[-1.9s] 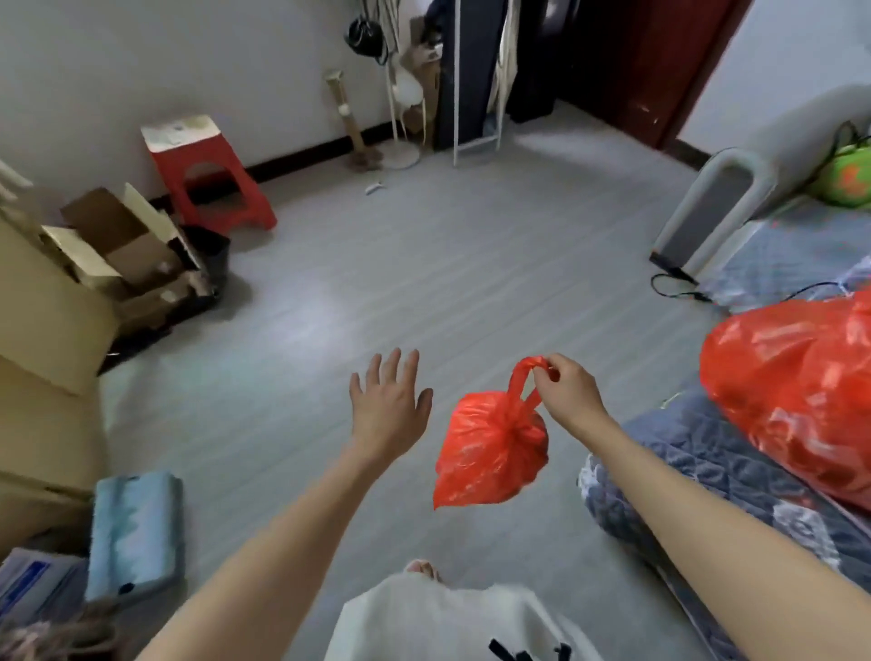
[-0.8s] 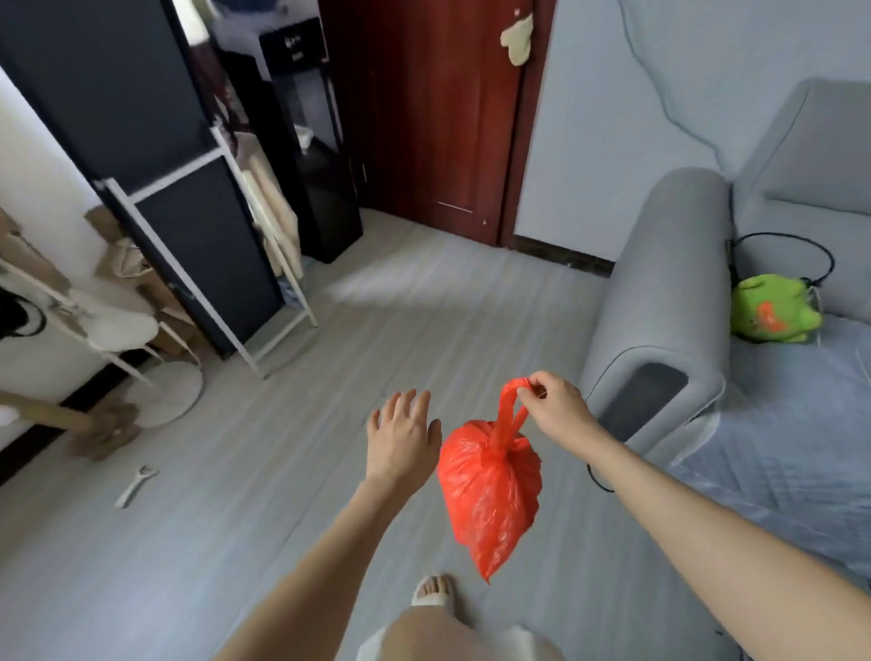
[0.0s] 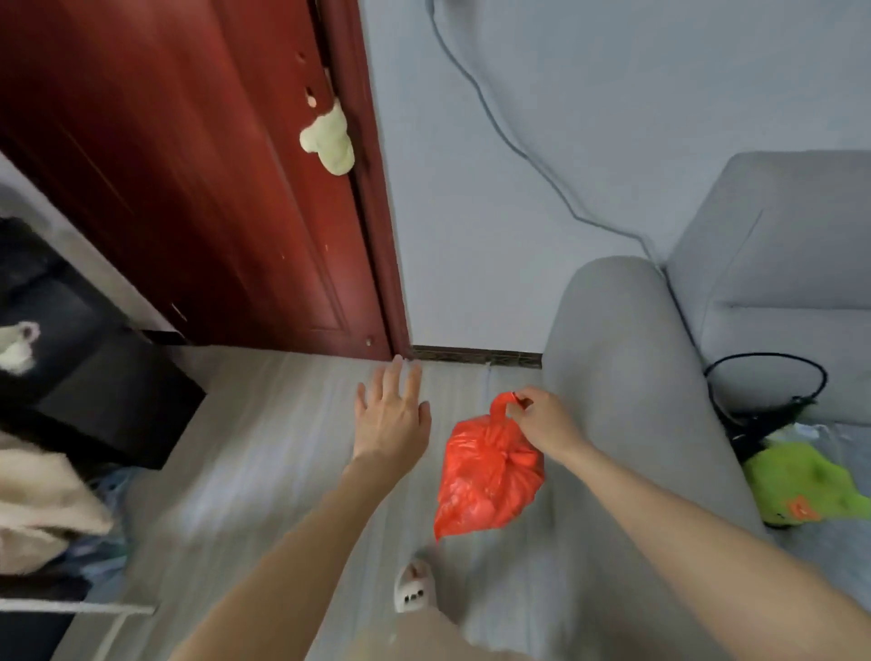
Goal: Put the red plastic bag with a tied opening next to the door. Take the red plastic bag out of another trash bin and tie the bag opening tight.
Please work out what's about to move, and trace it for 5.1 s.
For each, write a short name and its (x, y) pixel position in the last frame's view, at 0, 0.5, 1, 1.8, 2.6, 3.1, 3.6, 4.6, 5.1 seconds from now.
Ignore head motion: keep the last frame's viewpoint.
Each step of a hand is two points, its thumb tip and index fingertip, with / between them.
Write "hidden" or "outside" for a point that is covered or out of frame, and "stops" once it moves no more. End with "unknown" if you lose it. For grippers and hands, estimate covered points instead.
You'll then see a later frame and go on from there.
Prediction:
small red plastic bag: (487, 473) (502, 329) (495, 340) (483, 286) hidden hidden hidden hidden hidden
left hand: (422, 398)/(412, 357) (486, 271)/(492, 242) (477, 280)/(494, 254) (391, 300)/(374, 288) unknown
right hand: (506, 404)/(506, 407) (522, 331)/(519, 333) (509, 340)/(507, 340) (422, 292)/(415, 297) outside unknown

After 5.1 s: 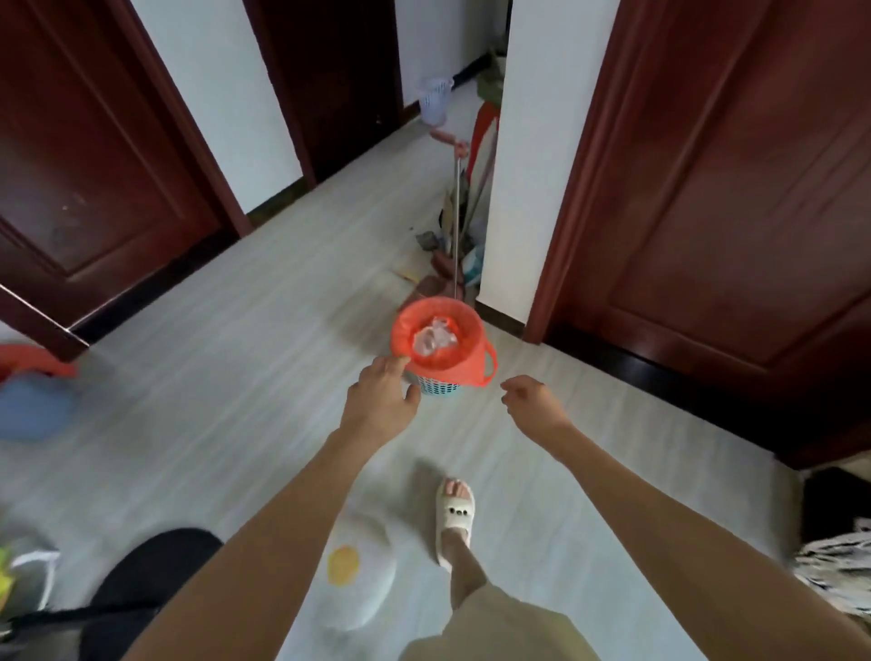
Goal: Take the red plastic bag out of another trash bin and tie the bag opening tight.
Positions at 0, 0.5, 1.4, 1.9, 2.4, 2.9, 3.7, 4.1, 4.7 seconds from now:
red plastic trash bag: (441, 341) (441, 341) (444, 349) (439, 349) (435, 351) (440, 353) (462, 343) stops
left hand: (413, 383)/(404, 354) (406, 255)/(405, 243) (433, 292)/(433, 291) (431, 305)/(431, 294) (399, 321)/(400, 306) (403, 326)/(397, 310) (433, 322)/(430, 321) (437, 305)/(443, 306) (437, 323)/(437, 318)
right hand: (510, 395)/(497, 385) (474, 288)/(471, 286) (474, 306)/(477, 307) (459, 315)/(466, 307) (464, 345)/(481, 338) (476, 353)/(481, 359) (492, 351)/(495, 352) (495, 337)/(488, 339) (490, 336)/(485, 330)

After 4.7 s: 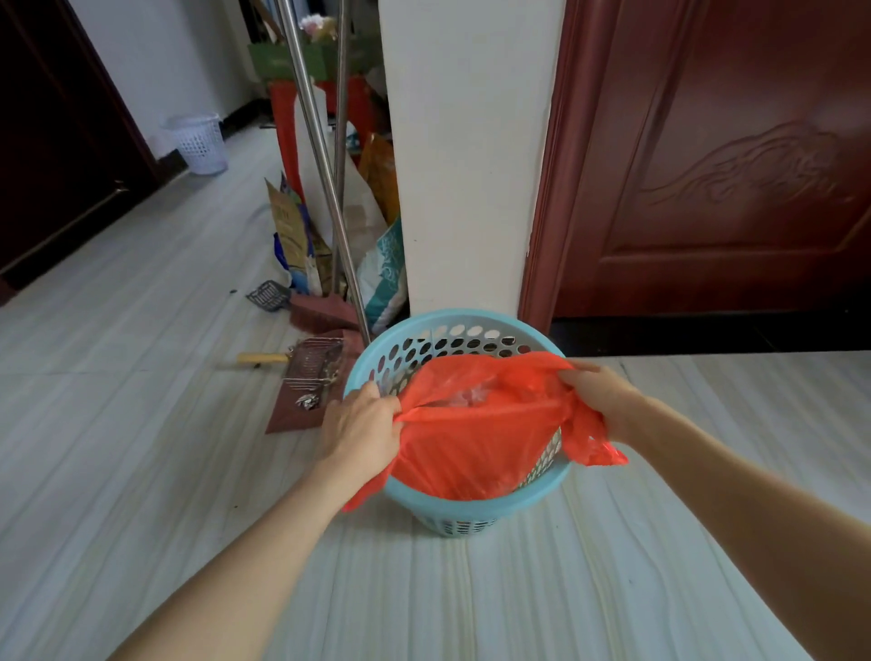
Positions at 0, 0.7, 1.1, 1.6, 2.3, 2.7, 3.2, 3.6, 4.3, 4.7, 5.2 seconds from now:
red plastic trash bag: (476, 428) (459, 447) (451, 458) (473, 426) (543, 402) outside (575, 632) (632, 629) outside outside outside
left hand: (406, 414)/(394, 404) (380, 429)/(375, 437) (374, 435)/(377, 432) (375, 414)/(376, 408) (314, 288)/(335, 268) (336, 538)/(361, 534) (457, 529)/(469, 512) (543, 554)/(555, 525) (679, 512)/(650, 504) (829, 613)/outside outside/(694, 511)
right hand: (557, 378)/(537, 371) (525, 384)/(507, 389) (489, 413)/(473, 419) (550, 337)/(528, 328) (848, 149)/(801, 116) (802, 440)/(742, 419) (688, 525)/(652, 516) (807, 591)/(769, 552) outside outside outside

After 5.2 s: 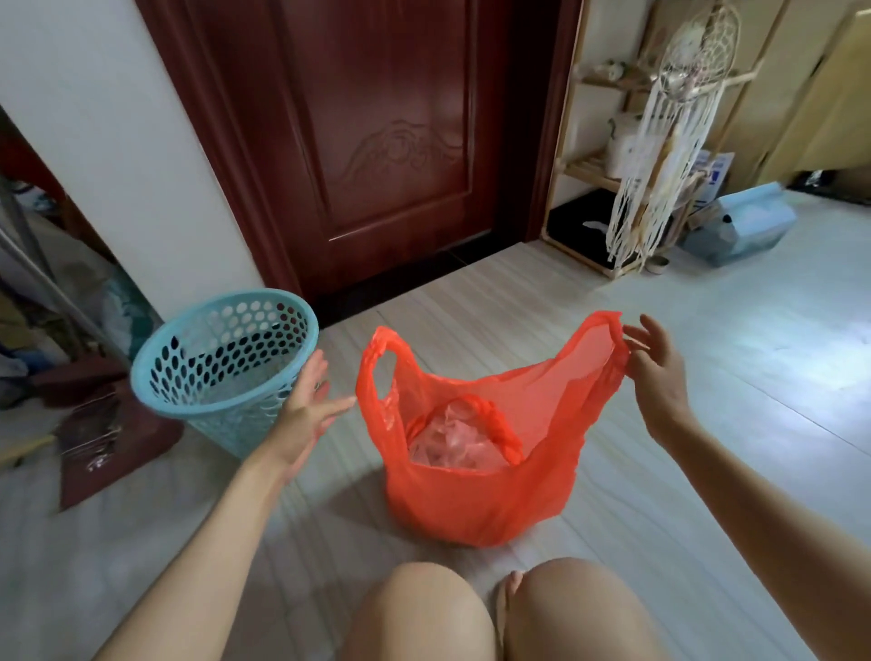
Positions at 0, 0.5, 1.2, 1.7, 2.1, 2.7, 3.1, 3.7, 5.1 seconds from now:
red plastic trash bag: (479, 461) (483, 466) (479, 437) (478, 434) (471, 439) (470, 432) (471, 427) (478, 436) (486, 439)
left hand: (363, 395)/(328, 350) (446, 437)/(406, 359) (420, 362)/(428, 364) (402, 372)/(412, 382) (386, 374)/(413, 385) (396, 369)/(415, 363) (410, 377)/(407, 372) (428, 365)/(433, 368) (443, 400)/(447, 392)
right hand: (627, 353)/(635, 317) (579, 392)/(571, 382) (536, 378)/(563, 347) (556, 367)/(552, 362) (553, 390)/(545, 374) (544, 392)/(545, 382) (541, 398)/(544, 388) (534, 401)/(529, 396) (520, 392)/(517, 387)

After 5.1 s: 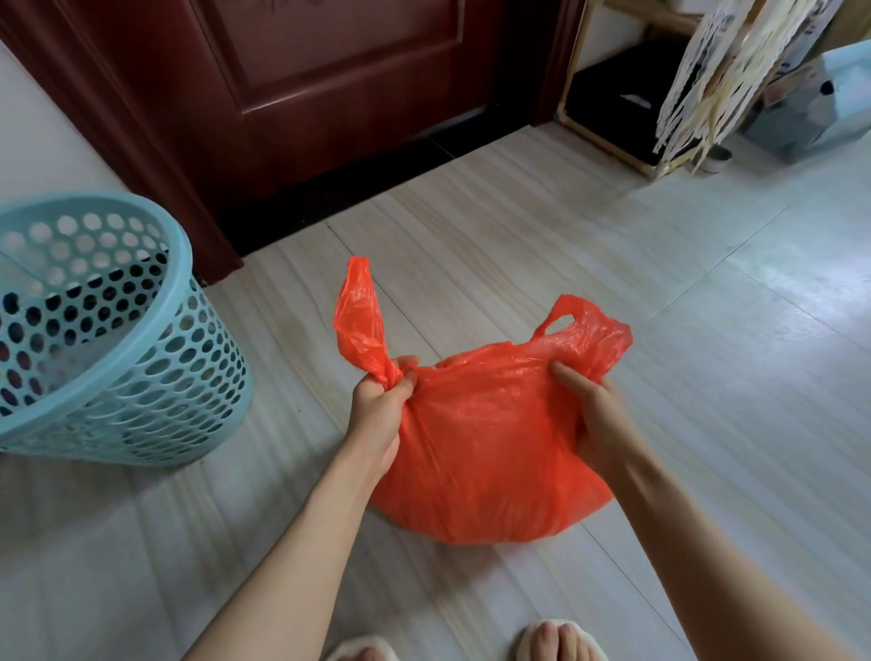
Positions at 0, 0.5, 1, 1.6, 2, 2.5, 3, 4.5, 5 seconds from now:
red plastic trash bag: (487, 443) (483, 435) (478, 462) (465, 469) (458, 469) (467, 479) (467, 483) stops
left hand: (416, 374)/(422, 364) (438, 368)/(440, 381) (413, 361)/(429, 372) (424, 373)/(435, 387) (438, 356)/(455, 377) (430, 376)/(437, 390) (444, 370)/(440, 377) (480, 423)/(467, 362) (430, 391)/(448, 390)
right hand: (545, 364)/(539, 354) (554, 341)/(524, 338) (524, 368)/(538, 373) (508, 371)/(481, 370) (501, 388)/(489, 389) (507, 368)/(516, 376) (483, 378)/(475, 382) (475, 389)/(471, 394) (478, 386)/(462, 384)

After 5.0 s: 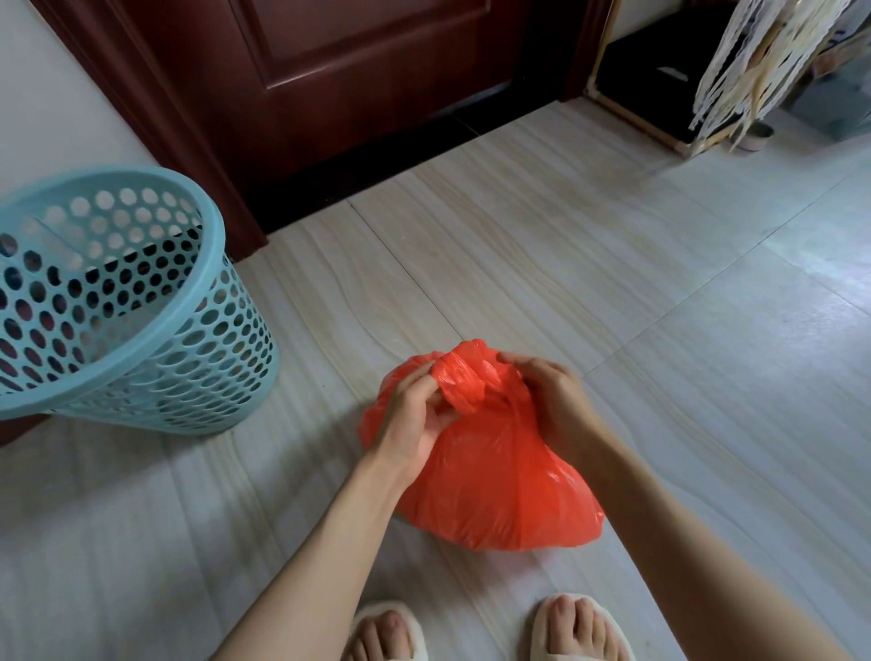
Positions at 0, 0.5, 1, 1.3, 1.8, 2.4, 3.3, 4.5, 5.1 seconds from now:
red plastic trash bag: (486, 461) (480, 458) (487, 451) (497, 447) (506, 445) (491, 453) (490, 436) (481, 454) (473, 469)
left hand: (457, 368)/(475, 367) (430, 376)/(439, 350) (436, 394)/(455, 400) (438, 397)/(418, 434) (365, 395)/(348, 434) (303, 383)/(313, 411) (305, 395)/(321, 389) (459, 363)/(453, 366) (512, 395)/(516, 398)
right hand: (503, 366)/(487, 363) (507, 363)/(516, 345) (539, 354)/(541, 338) (557, 362)/(563, 337) (560, 371)/(553, 359) (562, 391)/(557, 389) (642, 367)/(641, 365) (514, 409)/(500, 366) (538, 387)/(527, 386)

